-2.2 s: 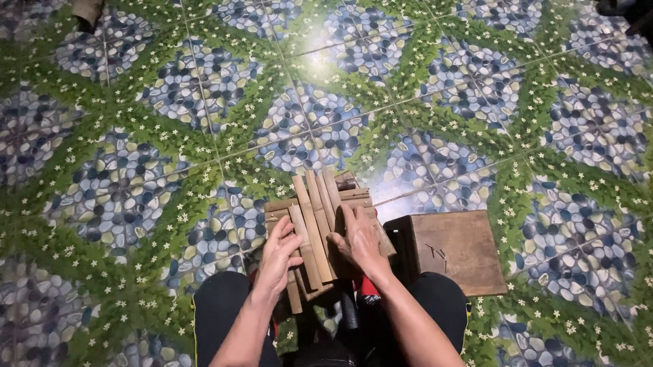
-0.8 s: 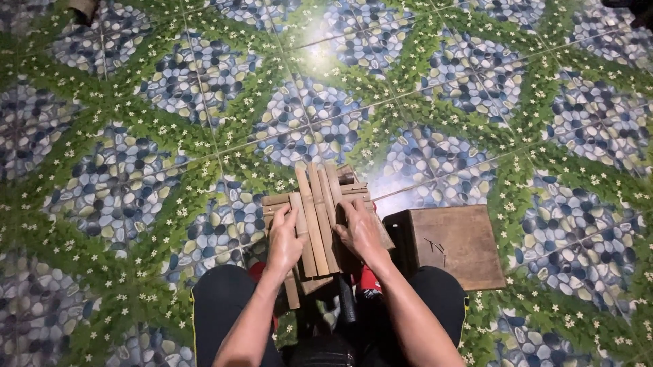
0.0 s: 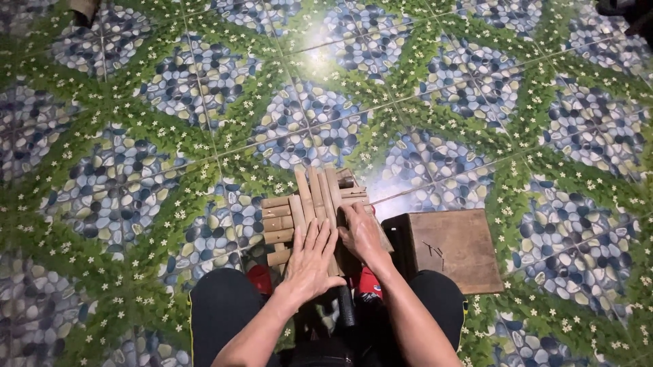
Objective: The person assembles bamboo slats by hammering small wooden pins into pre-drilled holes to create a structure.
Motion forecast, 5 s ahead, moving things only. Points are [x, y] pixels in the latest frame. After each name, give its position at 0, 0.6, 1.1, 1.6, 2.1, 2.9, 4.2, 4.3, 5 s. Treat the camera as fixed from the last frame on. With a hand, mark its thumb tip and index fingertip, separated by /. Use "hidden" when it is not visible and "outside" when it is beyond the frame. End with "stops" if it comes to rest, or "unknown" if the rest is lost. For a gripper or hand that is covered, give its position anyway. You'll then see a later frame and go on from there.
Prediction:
left hand: [343, 283]/[334, 229] [344, 282]/[337, 236] [343, 282]/[338, 236] [344, 283]/[338, 237] [346, 278]/[337, 241] [347, 276]/[339, 237] [346, 275]/[337, 241] stops

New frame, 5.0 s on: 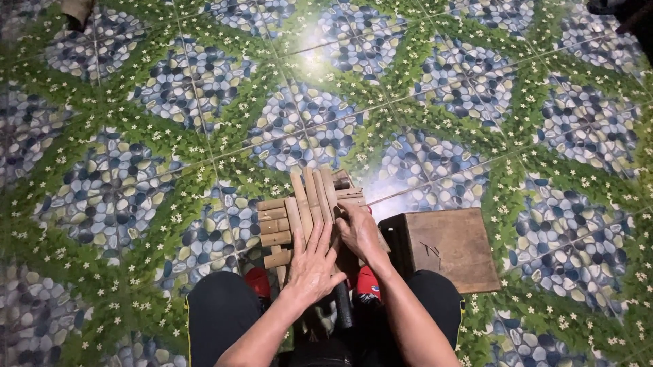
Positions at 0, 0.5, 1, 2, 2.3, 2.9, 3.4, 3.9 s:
left hand: [344, 276]/[332, 246] [347, 275]/[335, 240] [342, 284]/[337, 237] [346, 276]/[340, 239] [317, 295]/[327, 236] [320, 287]/[323, 240] [316, 295]/[323, 238] [313, 288]/[321, 238]

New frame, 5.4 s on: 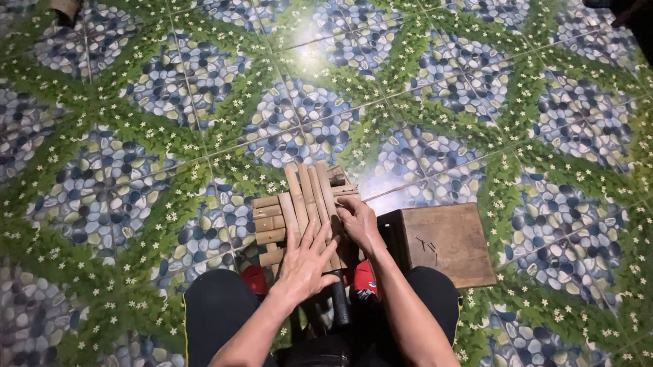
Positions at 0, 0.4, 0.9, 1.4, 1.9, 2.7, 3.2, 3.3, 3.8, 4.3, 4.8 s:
left hand: [337, 282]/[336, 240] [343, 278]/[334, 239] [342, 270]/[334, 239] [340, 270]/[334, 238] [339, 269]/[334, 240] [326, 276]/[331, 239] [320, 285]/[327, 231] [310, 287]/[319, 231] [313, 279]/[317, 236] [307, 282]/[315, 233] [304, 285]/[309, 233]

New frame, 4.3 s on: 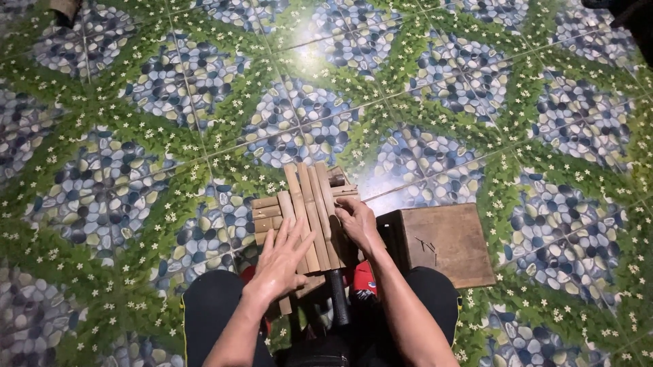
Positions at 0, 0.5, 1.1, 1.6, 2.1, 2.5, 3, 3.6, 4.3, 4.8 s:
left hand: [306, 282]/[314, 233] [303, 286]/[308, 233] [326, 280]/[326, 234] [324, 275]/[325, 234] [324, 275]/[326, 232] [309, 281]/[311, 227] [292, 271]/[282, 228] [277, 247]/[274, 216] [312, 254]/[311, 214] [324, 267]/[326, 230]
right hand: [338, 211]/[337, 202] [340, 214]/[342, 201] [340, 277]/[337, 227] [341, 273]/[336, 226] [338, 272]/[337, 226] [343, 277]/[337, 225] [331, 266]/[338, 212] [335, 245]/[343, 206] [329, 234]/[330, 204] [337, 225]/[333, 206]

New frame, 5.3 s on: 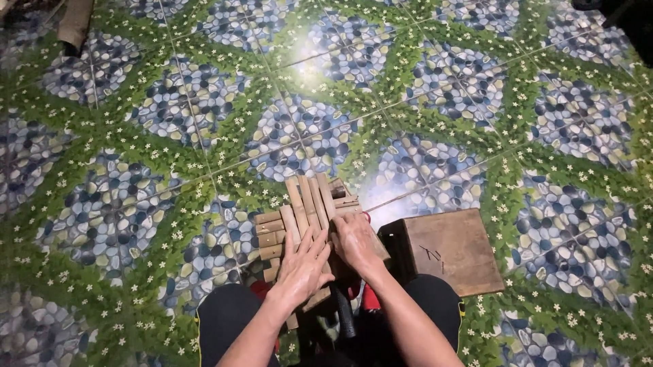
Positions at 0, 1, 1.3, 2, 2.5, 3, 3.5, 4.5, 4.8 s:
left hand: [329, 279]/[327, 243] [330, 279]/[328, 241] [327, 270]/[323, 238] [322, 273]/[322, 249] [331, 275]/[330, 238] [338, 271]/[334, 240] [339, 271]/[335, 240] [310, 246]/[310, 225] [302, 255]/[303, 230]
right hand: [336, 236]/[335, 222] [337, 228]/[340, 217] [332, 232]/[332, 222] [329, 231]/[330, 215] [346, 223]/[350, 211] [347, 231]/[347, 219] [345, 228]/[345, 215] [329, 230]/[330, 221] [317, 242]/[319, 232]

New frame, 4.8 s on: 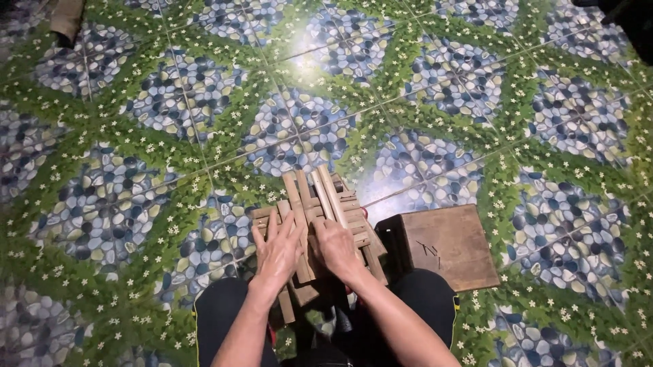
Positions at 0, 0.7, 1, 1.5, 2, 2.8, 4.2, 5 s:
left hand: [300, 249]/[301, 225] [305, 250]/[307, 226] [304, 250]/[307, 226] [312, 253]/[314, 224] [323, 255]/[320, 225] [335, 282]/[334, 238] [291, 244]/[289, 212] [289, 242]/[293, 235]
right hand: [315, 237]/[317, 227] [314, 236]/[313, 217] [315, 236]/[312, 222] [336, 216]/[335, 205] [338, 228]/[341, 212] [338, 230]/[340, 212] [302, 244]/[303, 233] [316, 229]/[317, 214]

